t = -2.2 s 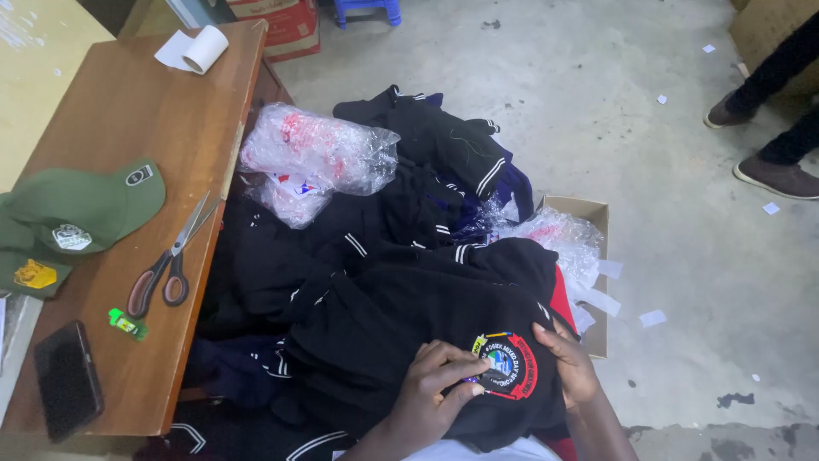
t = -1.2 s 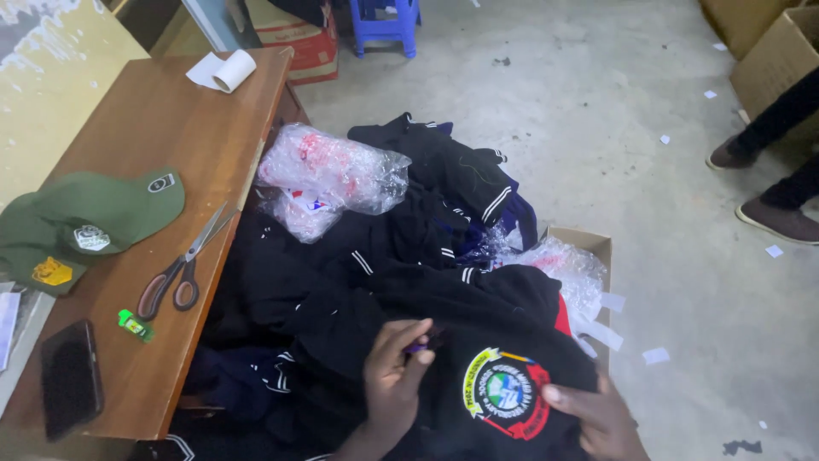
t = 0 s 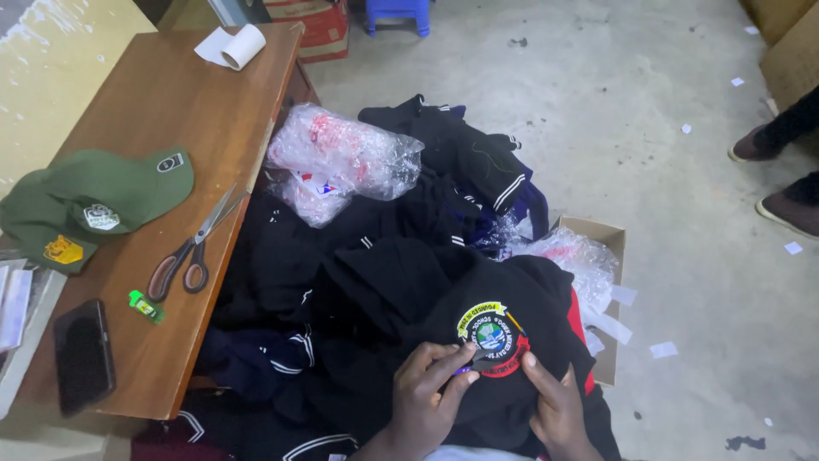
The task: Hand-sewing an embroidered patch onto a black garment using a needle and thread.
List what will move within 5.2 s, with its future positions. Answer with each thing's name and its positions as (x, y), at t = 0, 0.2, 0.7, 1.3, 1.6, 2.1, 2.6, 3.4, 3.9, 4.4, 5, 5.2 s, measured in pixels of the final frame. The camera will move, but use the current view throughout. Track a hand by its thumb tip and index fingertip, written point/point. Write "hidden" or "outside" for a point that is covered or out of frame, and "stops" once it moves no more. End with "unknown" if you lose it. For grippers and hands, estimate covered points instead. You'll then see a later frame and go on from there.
left hand: (475, 370)/(473, 346) (475, 369)/(473, 348) (473, 368)/(469, 351) (475, 367)/(475, 353) (476, 369)/(475, 353) (475, 373)/(474, 356) (479, 370)/(478, 348) (480, 375)/(489, 361) (476, 369)/(482, 349) stops
right hand: (523, 383)/(525, 353) (522, 376)/(526, 346) (524, 365)/(526, 324) (523, 370)/(527, 326) (524, 371)/(521, 328) (522, 374)/(525, 330) (524, 373)/(527, 329) (523, 373)/(525, 328) (522, 375)/(528, 329) stops

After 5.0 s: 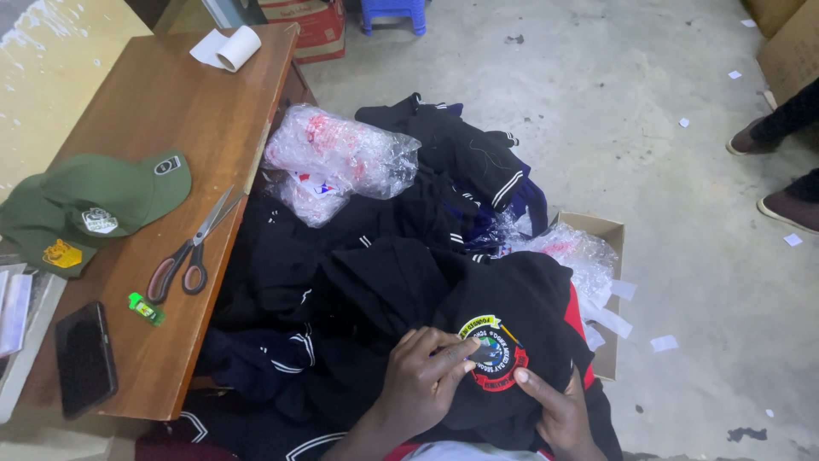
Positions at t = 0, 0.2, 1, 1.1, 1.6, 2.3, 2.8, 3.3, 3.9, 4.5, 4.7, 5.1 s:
left hand: (470, 361)/(477, 343) (471, 363)/(477, 344) (469, 354)/(474, 342) (471, 353)/(474, 339) (471, 353)/(475, 343) (483, 367)/(471, 342) (482, 373)/(470, 347) (484, 371)/(473, 347) (480, 360)/(475, 344) stops
right hand: (518, 369)/(523, 325) (518, 368)/(527, 325) (515, 366)/(526, 324) (514, 367)/(525, 325) (520, 367)/(531, 327) (524, 373)/(526, 325) (525, 371)/(520, 326) (523, 375)/(518, 332) (535, 359)/(502, 339) (538, 361)/(515, 337) stops

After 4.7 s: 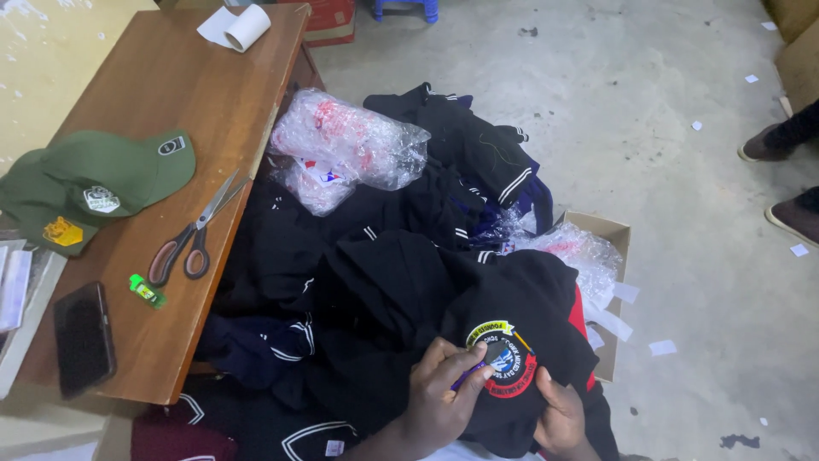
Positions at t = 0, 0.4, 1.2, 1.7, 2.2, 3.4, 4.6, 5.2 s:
purple thread snips: (476, 365) (477, 363) (475, 362) (471, 357) (475, 346) (488, 354) (476, 345) (465, 355)
black sweater with embroidered crest: (461, 318) (461, 317) (461, 318) (466, 314) (478, 315) (484, 316) (479, 315) (469, 318)
left hand: (489, 368)/(483, 349) (488, 366)/(482, 350) (486, 362)/(482, 346) (476, 367)/(487, 353) (479, 362)/(498, 351) (490, 367)/(495, 351) (486, 352)/(482, 333) (470, 370)/(473, 352)
right hand: (542, 366)/(525, 336) (543, 368)/(522, 339) (541, 367)/(523, 334) (534, 364)/(538, 323) (531, 366)/(533, 325) (526, 364)/(523, 320) (537, 368)/(523, 328) (550, 362)/(514, 340)

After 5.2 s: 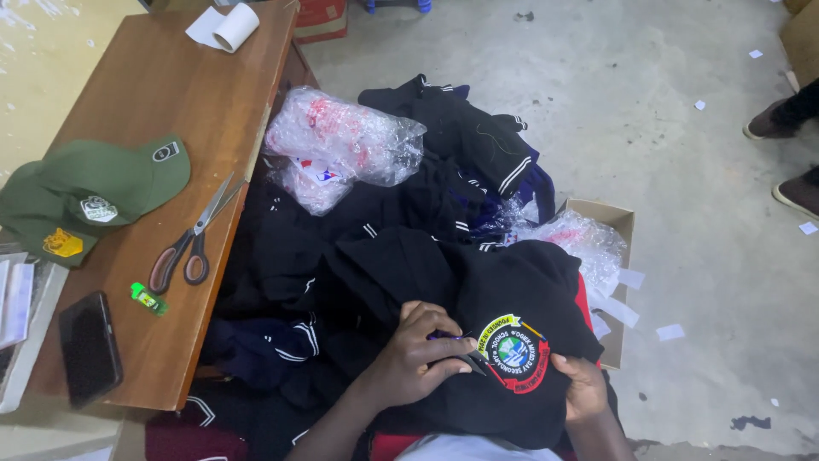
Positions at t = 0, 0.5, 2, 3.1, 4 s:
right hand: (553, 355)/(517, 333) (556, 353)/(533, 329) (557, 356)/(543, 327) (558, 356)/(537, 327) (555, 353)/(535, 328)

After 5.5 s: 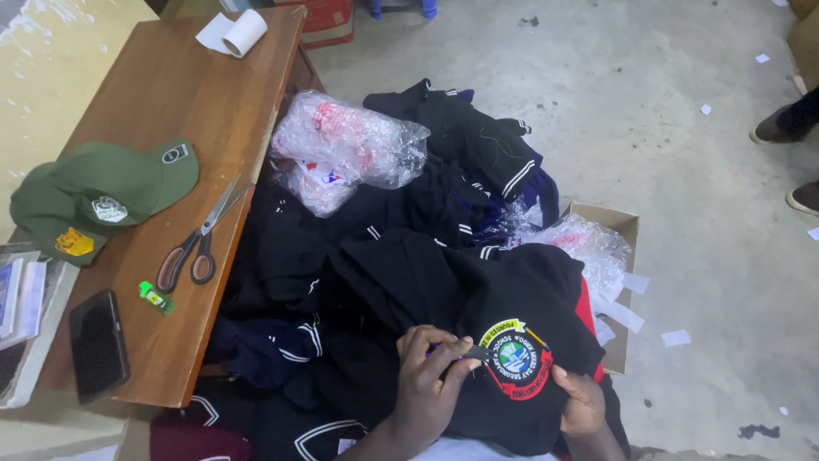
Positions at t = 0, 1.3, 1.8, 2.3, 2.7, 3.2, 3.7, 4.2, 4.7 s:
purple thread snips: (468, 353) (458, 351) (456, 337) (463, 361) (469, 383) (406, 322) (363, 319) (308, 283) (527, 359)
black sweater with embroidered crest: (471, 319) (470, 320) (473, 315) (462, 320) (458, 317) (465, 335) (444, 332) (414, 346) (431, 387)
second black sweater with embroidered crest: (308, 243) (308, 243) (308, 243) (308, 243) (308, 243) (308, 243) (308, 243) (314, 255) (412, 277)
left hand: (477, 358)/(471, 342) (480, 353)/(477, 343) (466, 338)/(462, 319) unknown
right hand: (555, 364)/(540, 332) (556, 365)/(543, 333) (552, 361)/(537, 329) (538, 378)/(534, 353) (533, 397)/(531, 372) (603, 323)/(611, 327) (472, 336)/(470, 299) (467, 356)/(459, 322) (488, 325)/(483, 305)

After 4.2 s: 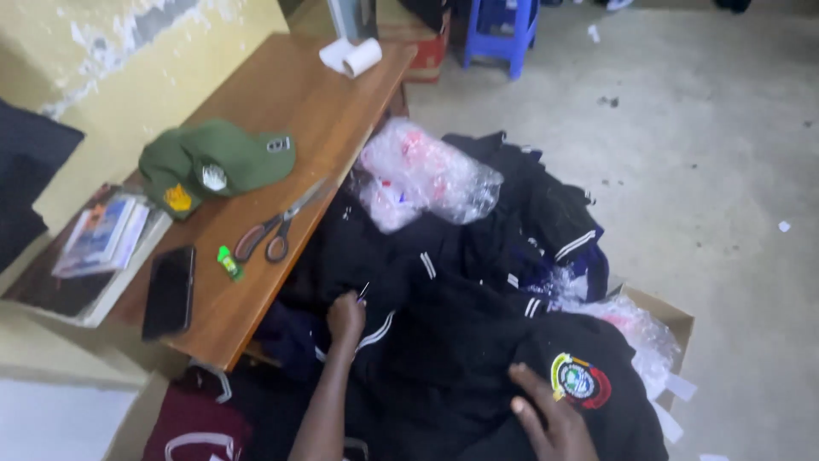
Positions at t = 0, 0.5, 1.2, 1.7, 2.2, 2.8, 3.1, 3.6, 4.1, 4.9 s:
purple thread snips: (361, 293) (579, 428) (443, 314) (406, 274) (447, 235) (496, 311) (485, 317) (445, 307) outside (539, 425)
black sweater with embroidered crest: (480, 378) (491, 422) (491, 422) (491, 422) (491, 422) (491, 422) (491, 422) (491, 422) hidden hidden
second black sweater with embroidered crest: (377, 269) (484, 312) (532, 302) (531, 317) (549, 302) (468, 332) (459, 347) (488, 371) (501, 396) (512, 361)
left hand: (368, 301)/(363, 295) outside/(597, 451) (448, 317)/(454, 315) (425, 266)/(425, 262) (456, 239)/(448, 240) (527, 340)/(514, 330) (511, 321)/(507, 322) (461, 307)/(460, 291) outside (549, 432)/(563, 387)
right hand: (517, 406)/(515, 370) (544, 381)/(540, 360) (592, 334)/(570, 330) (583, 383)/(595, 365) (590, 369)/(607, 368) (525, 369)/(513, 348) (497, 397)/(505, 403) (563, 379)/(525, 364) (623, 354)/(614, 340) (615, 411)/(597, 382)

